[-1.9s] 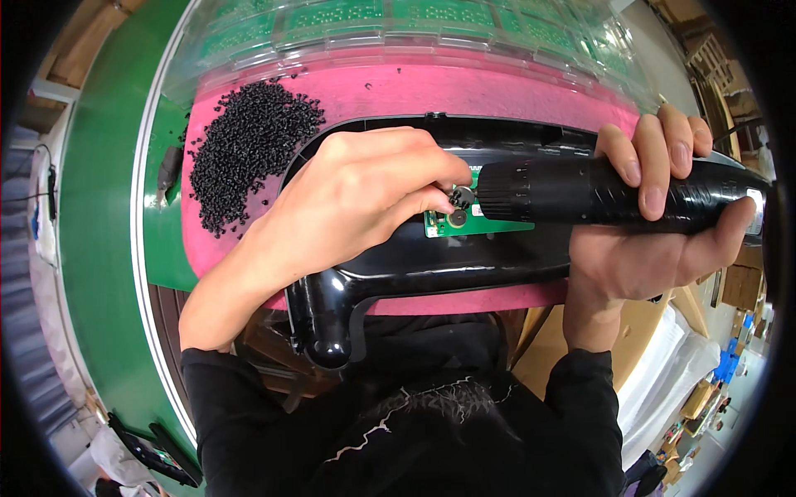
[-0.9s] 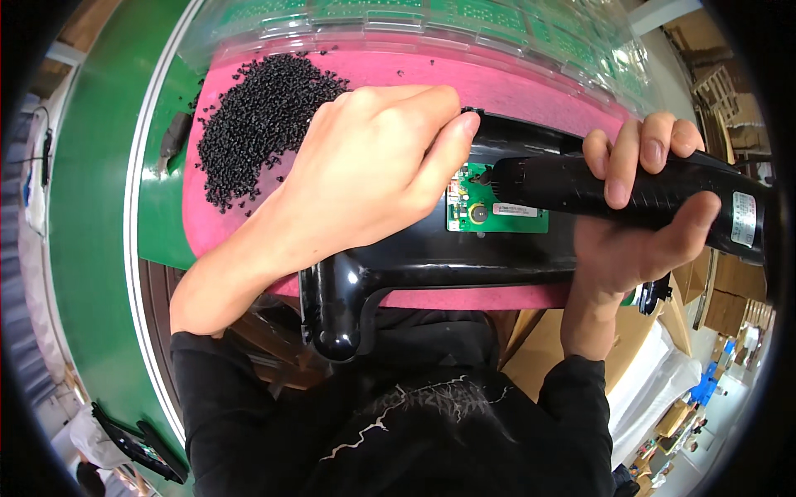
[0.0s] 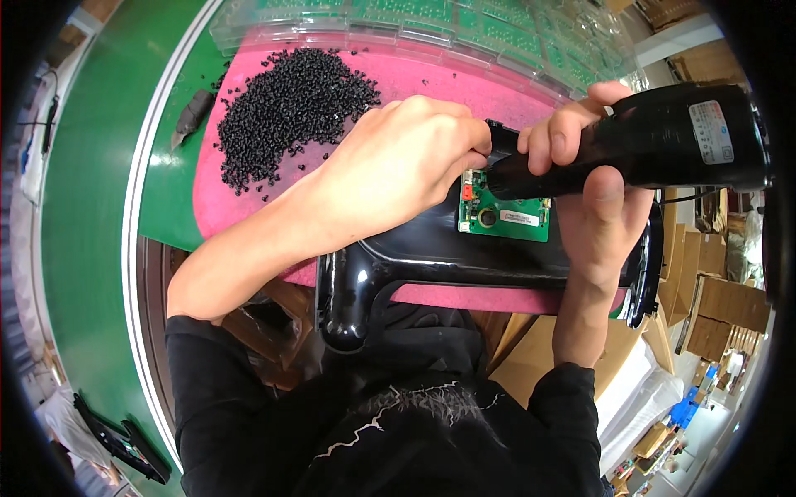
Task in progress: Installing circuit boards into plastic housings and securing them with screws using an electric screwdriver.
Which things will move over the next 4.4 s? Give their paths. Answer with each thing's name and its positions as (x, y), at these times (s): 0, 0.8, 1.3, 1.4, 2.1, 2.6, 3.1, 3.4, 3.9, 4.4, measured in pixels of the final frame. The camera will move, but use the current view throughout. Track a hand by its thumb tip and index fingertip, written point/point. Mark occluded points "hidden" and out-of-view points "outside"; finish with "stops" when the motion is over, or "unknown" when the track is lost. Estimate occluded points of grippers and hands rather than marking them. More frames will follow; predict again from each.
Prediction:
black electric screwdriver: (628, 147) (643, 192) (653, 188) (650, 187) (629, 238) (649, 219) (686, 241) (665, 245) (643, 240) (642, 238)
left hand: (477, 161)/(473, 144) (481, 184)/(480, 166) (460, 168)/(464, 157) (467, 158)/(472, 146) (474, 177)/(473, 157) (489, 198)/(487, 180) (457, 209)/(480, 174) (460, 215)/(485, 185) (469, 221)/(485, 199) (456, 209)/(471, 197)
right hand: (611, 181)/(579, 63) (716, 269)/(704, 135) (690, 229)/(645, 89) (681, 233)/(631, 89) (588, 327)/(570, 155) (710, 317)/(719, 171) (692, 296)/(682, 205) (698, 322)/(707, 230) (682, 351)/(714, 228) (674, 354)/(708, 228)

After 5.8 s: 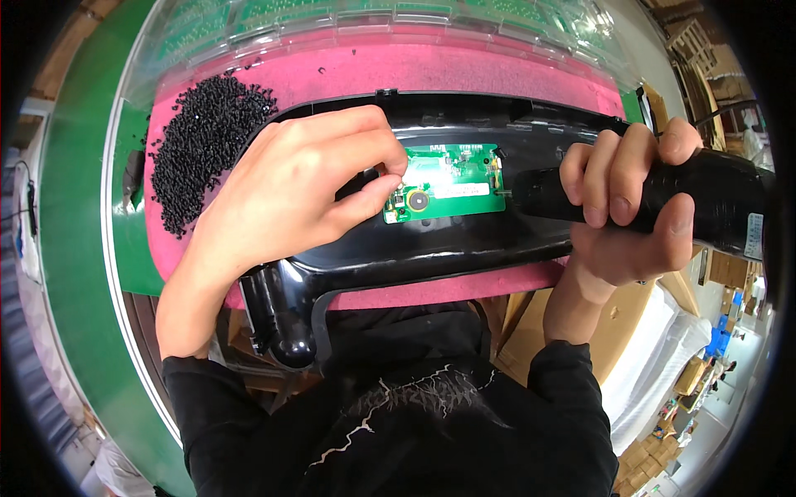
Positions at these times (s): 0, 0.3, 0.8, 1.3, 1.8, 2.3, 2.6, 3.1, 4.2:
black electric screwdriver: (647, 196) (645, 173) (658, 160) (611, 85) stops
black plastic housing: (448, 227) (448, 227) (449, 205) (464, 195) (580, 215) (522, 182) outside (54, 299) hidden
green circuit board: (445, 183) (445, 183) (444, 181) (447, 203) (447, 198) (446, 191) (147, 191) (69, 316) hidden
left hand: (376, 181)/(382, 166) (377, 162)/(380, 148) (342, 126)/(338, 93) (361, 150)/(342, 133) (294, 184)/(283, 181) (340, 142)/(329, 124) (128, 275)/(100, 248) (76, 348)/(72, 326) unknown
right hand: (692, 226)/(672, 138) (658, 183)/(629, 96) (693, 182)/(637, 91) unknown

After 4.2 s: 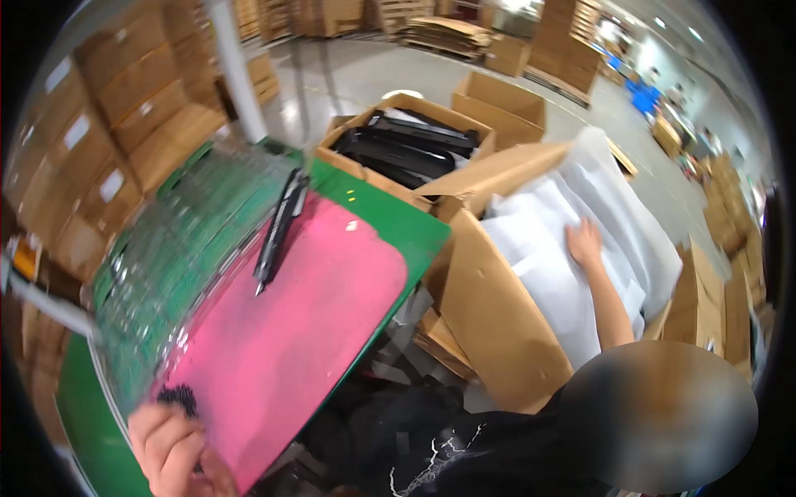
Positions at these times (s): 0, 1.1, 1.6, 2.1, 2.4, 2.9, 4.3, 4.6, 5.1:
black plastic housing: hidden hidden hidden (673, 153) (534, 134) (291, 355) (274, 370) stops
green circuit board: hidden hidden hidden hidden hidden hidden (214, 387) (267, 422) (263, 397)
white foam wrapping sheet: (566, 255) (542, 306) (488, 335) (433, 404) (433, 404) hidden hidden hidden hidden
left hand: (195, 445)/(191, 434) outside (200, 496)/outside (264, 342)/(234, 302) (246, 341)/(221, 311) (240, 371)/(228, 371) (228, 408)/(222, 362) (269, 446)/(275, 422) (262, 433)/(243, 391)
right hand: (568, 228)/(587, 218) (537, 260)/(540, 239) (557, 277)/(561, 260) (705, 156)/(708, 142) (619, 101)/(605, 78) (218, 315)/(207, 303) (244, 373)/(189, 322) (293, 386)/(278, 382) (283, 354)/(283, 352)

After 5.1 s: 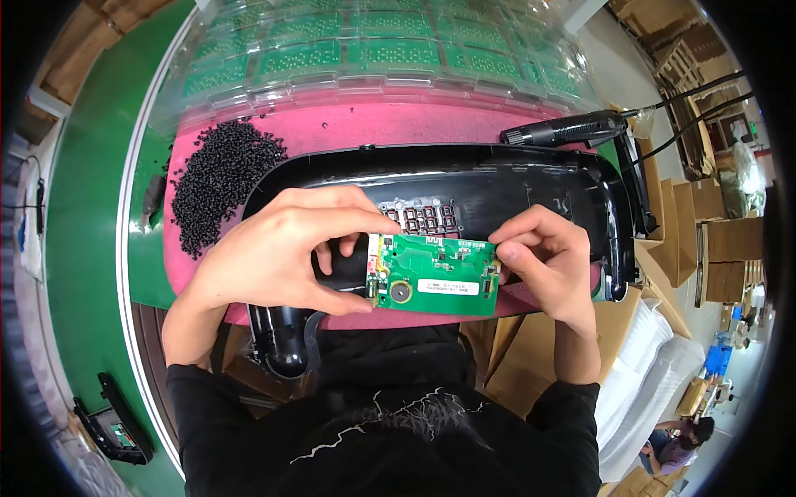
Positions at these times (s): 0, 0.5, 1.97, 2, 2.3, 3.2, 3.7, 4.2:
black electric screwdriver: (563, 129) (563, 129) (563, 129) (563, 129) (568, 128) (513, 151) (527, 177) (542, 206)
green circuit board: (434, 275) (428, 248) (410, 215) stops
bunch of small black screws: hidden hidden hidden hidden hidden (378, 184) (378, 190) (401, 191)
left hand: (360, 304)/(401, 236) (354, 284)/(391, 212) (301, 170)/(308, 134) (281, 150)/(286, 120) (262, 162)/(271, 139) (365, 188)/(378, 167) (368, 189)/(377, 176) (370, 205)/(370, 189)
right hand: (499, 245)/(496, 240) (482, 285)/(481, 213) (580, 174)/(594, 126) (604, 153)/(619, 118) (600, 115)/(607, 97) (662, 122)/(578, 54) (688, 207)/(628, 112) (696, 280)/(672, 178)

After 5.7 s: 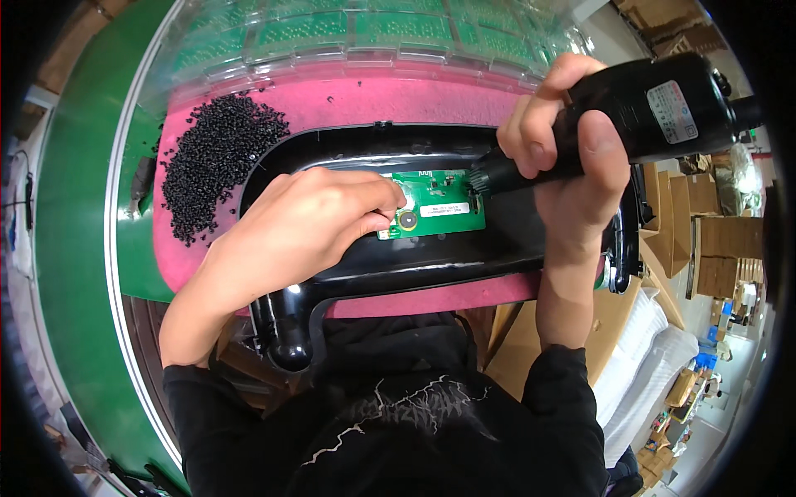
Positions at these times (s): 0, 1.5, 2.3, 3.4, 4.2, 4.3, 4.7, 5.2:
black electric screwdriver: (603, 130) (600, 161) (576, 103) (592, 212) (604, 196) (604, 190) (612, 210) (618, 238)
bunch of small black screws: (475, 186) (406, 189) hidden (408, 200) (384, 217) (381, 220) (369, 228) (430, 224)
left hand: (385, 221)/(379, 209) (354, 149)/(355, 139) (371, 172)/(367, 158) (395, 221)/(383, 199) (377, 164)/(363, 160) (378, 170)/(369, 161) (383, 226)/(377, 203) (396, 246)/(413, 197)
right hand: (597, 112)/(542, 67) (692, 129)/(619, 69) (453, 95)/(430, 63) (732, 280)/(693, 174) (517, 295)/(477, 155) (469, 279)/(459, 160) (688, 347)/(643, 189) (716, 352)/(700, 215)

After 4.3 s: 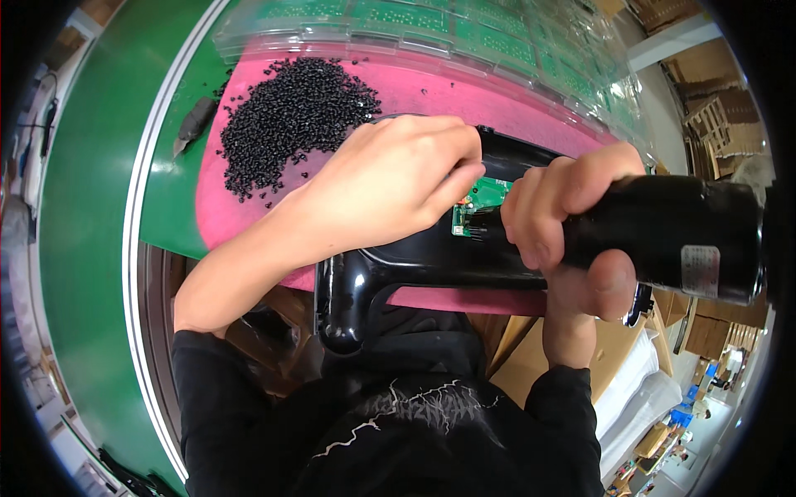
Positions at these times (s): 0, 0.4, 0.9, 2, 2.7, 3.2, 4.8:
black electric screwdriver: (628, 230) (633, 250) (639, 275) (649, 258) (582, 132) hidden (533, 104)
black plastic housing: (485, 251) (485, 251) (485, 251) (485, 251) (499, 241) (536, 176) hidden
green circuit board: (488, 201) (488, 201) (488, 201) (488, 201) (481, 232) (429, 189) hidden
bunch of small black screws: (493, 212) (483, 218) (538, 224) hidden hidden hidden hidden
white foam wrapping sheet: hidden hidden hidden hidden (613, 408) (613, 408) (585, 378)
left hand: (467, 170)/(458, 160) (453, 223)/(451, 200) (467, 243)/(491, 202) (437, 233)/(468, 195) (416, 169)/(407, 147) (267, 147)/(292, 135) unknown
right hand: (610, 260)/(574, 177) (713, 332)/(692, 224) (725, 349)/(721, 248) (682, 258)/(652, 199) (653, 169)/(656, 152) (658, 300)/(696, 316) (588, 408)/(581, 415)

